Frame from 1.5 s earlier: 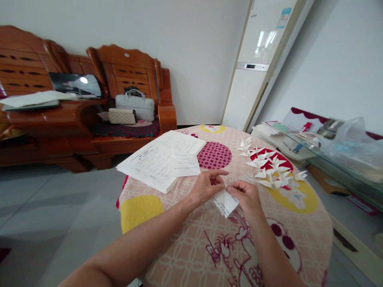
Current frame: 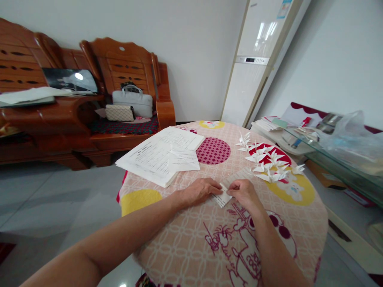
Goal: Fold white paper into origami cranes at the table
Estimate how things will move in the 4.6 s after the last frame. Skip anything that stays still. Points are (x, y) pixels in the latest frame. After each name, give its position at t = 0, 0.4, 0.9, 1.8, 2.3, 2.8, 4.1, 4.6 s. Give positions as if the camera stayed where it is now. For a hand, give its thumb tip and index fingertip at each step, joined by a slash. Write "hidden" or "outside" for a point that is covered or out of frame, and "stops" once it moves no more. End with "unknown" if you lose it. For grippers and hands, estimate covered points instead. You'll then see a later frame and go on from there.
square printed paper sheet: (184, 160) (184, 160) (184, 160) (184, 160) (184, 160) (184, 160) (178, 148) (170, 144)
left hand: (213, 193)/(224, 196) (215, 197)/(227, 198) (215, 200)/(227, 203) (212, 209)/(228, 215) (214, 208)/(217, 211) (216, 189)/(219, 188) (171, 156)/(170, 157) (166, 153)/(164, 157)
right hand: (228, 191)/(228, 193) (233, 192)/(232, 194) (224, 189)/(220, 189) (222, 190)/(221, 191) (223, 184)/(222, 187) stops

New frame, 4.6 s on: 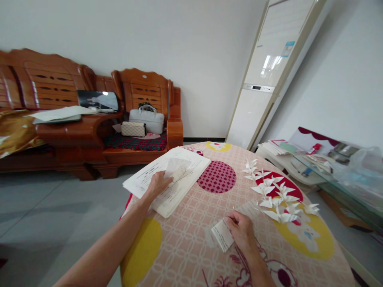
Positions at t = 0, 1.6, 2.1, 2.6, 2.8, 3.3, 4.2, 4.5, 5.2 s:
square printed paper sheet: (177, 169) (168, 166) (177, 159) (201, 192) stops
folded paper triangle: hidden hidden hidden hidden hidden (187, 169) (189, 165) (196, 174) (216, 195)
left hand: (172, 178)/(170, 181) (164, 171)/(164, 178) (166, 171)/(171, 165) (187, 196)/(196, 185) (181, 191)/(182, 176) (179, 187)/(181, 181) (180, 173)/(183, 172) (191, 178)/(193, 178) (209, 193)/(213, 193)
right hand: (227, 218)/(227, 225) (227, 218)/(227, 225) (227, 218)/(227, 225) (227, 218)/(226, 225) (227, 218)/(226, 225) (226, 218)/(227, 226) (227, 218)/(227, 225) (226, 218)/(227, 225) (235, 211)/(233, 219)

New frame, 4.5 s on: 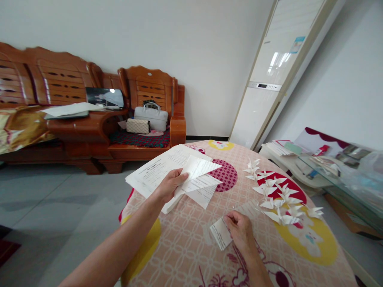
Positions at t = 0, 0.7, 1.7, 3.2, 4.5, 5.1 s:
folded paper triangle: (196, 171) (216, 193) (219, 224) (229, 217) (233, 220) (225, 225)
left hand: (191, 175)/(194, 176) (209, 191)/(213, 191) (219, 217)/(221, 220) (219, 203)/(224, 211) (226, 216)/(228, 202) (223, 213)/(225, 204)
right hand: (226, 217)/(226, 224) (234, 210)/(233, 218) (247, 208)/(242, 218) (233, 215)/(230, 213) (238, 211)/(233, 205) (234, 211)/(232, 226)

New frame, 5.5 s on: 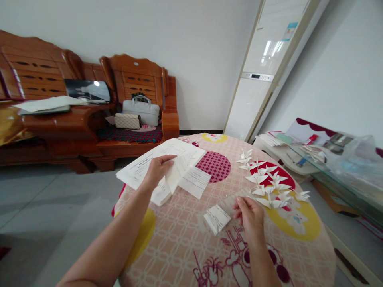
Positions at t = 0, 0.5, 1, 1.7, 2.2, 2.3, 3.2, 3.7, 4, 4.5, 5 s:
small folded paper square: (217, 218) (216, 218) (216, 219) (217, 218) (216, 218) (217, 219) (215, 221) (218, 214) (218, 219) (222, 213) (223, 211)
folded paper triangle: (177, 167) (163, 177) (165, 178) (169, 145) (218, 160) stops
left hand: (175, 163)/(177, 158) (165, 163)/(167, 159) (172, 173)/(168, 166) (161, 147)/(162, 147) (211, 152)/(210, 150) (209, 154)/(210, 150) (220, 209)/(217, 211) (222, 202)/(214, 208) (224, 210)/(215, 212) (224, 206)/(223, 203) (224, 204)/(224, 198)
right hand: (238, 197)/(235, 202) (224, 213)/(225, 210) (223, 217)/(222, 211) (223, 214)/(222, 211) (223, 213)/(223, 212) (224, 213)/(223, 213) (221, 217)/(224, 219) (223, 207)/(227, 215) (224, 204)/(228, 214) (231, 200)/(234, 212) (234, 199)/(236, 210)

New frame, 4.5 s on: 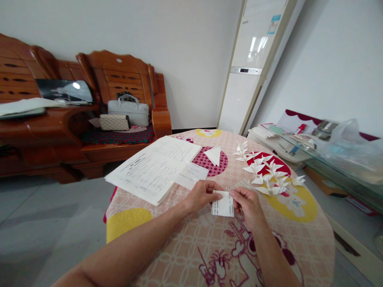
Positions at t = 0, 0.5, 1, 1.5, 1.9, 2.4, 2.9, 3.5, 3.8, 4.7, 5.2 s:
small folded paper square: (223, 204) (223, 202) (222, 202) (223, 202) (222, 204) (223, 208) (220, 212) (218, 210) (223, 211) stops
left hand: (225, 197)/(223, 196) (224, 196)/(224, 190) (223, 193)/(222, 191) (223, 196)/(222, 192) (223, 193)/(220, 195) (222, 196)/(219, 200) (217, 199)/(219, 204) (214, 195)/(217, 196) (222, 219)/(226, 211) (219, 214)/(221, 219) (217, 220)/(220, 217)
right hand: (231, 191)/(235, 202) (233, 189)/(236, 201) (230, 193)/(232, 205) (230, 193)/(233, 204) (229, 193)/(232, 204) (227, 195)/(231, 205) (224, 198)/(228, 208) (228, 205)/(233, 214) (226, 206)/(227, 205) (229, 221)/(227, 218) (227, 221)/(225, 222)

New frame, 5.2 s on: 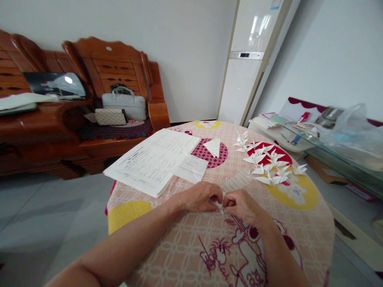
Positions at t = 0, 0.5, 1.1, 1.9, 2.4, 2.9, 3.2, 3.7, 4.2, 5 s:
left hand: (217, 210)/(220, 207) (215, 201)/(215, 205) (216, 198)/(213, 200) (215, 198)/(212, 199) (209, 203)/(211, 201) (204, 199)/(208, 202) (206, 201)/(208, 201) (209, 197)/(208, 198) (215, 202)/(209, 197) (216, 201)/(209, 196)
right hand: (227, 211)/(225, 212) (225, 203)/(226, 208) (226, 202)/(226, 206) (226, 202)/(227, 203) (226, 202)/(222, 203) (226, 202)/(222, 203) stops

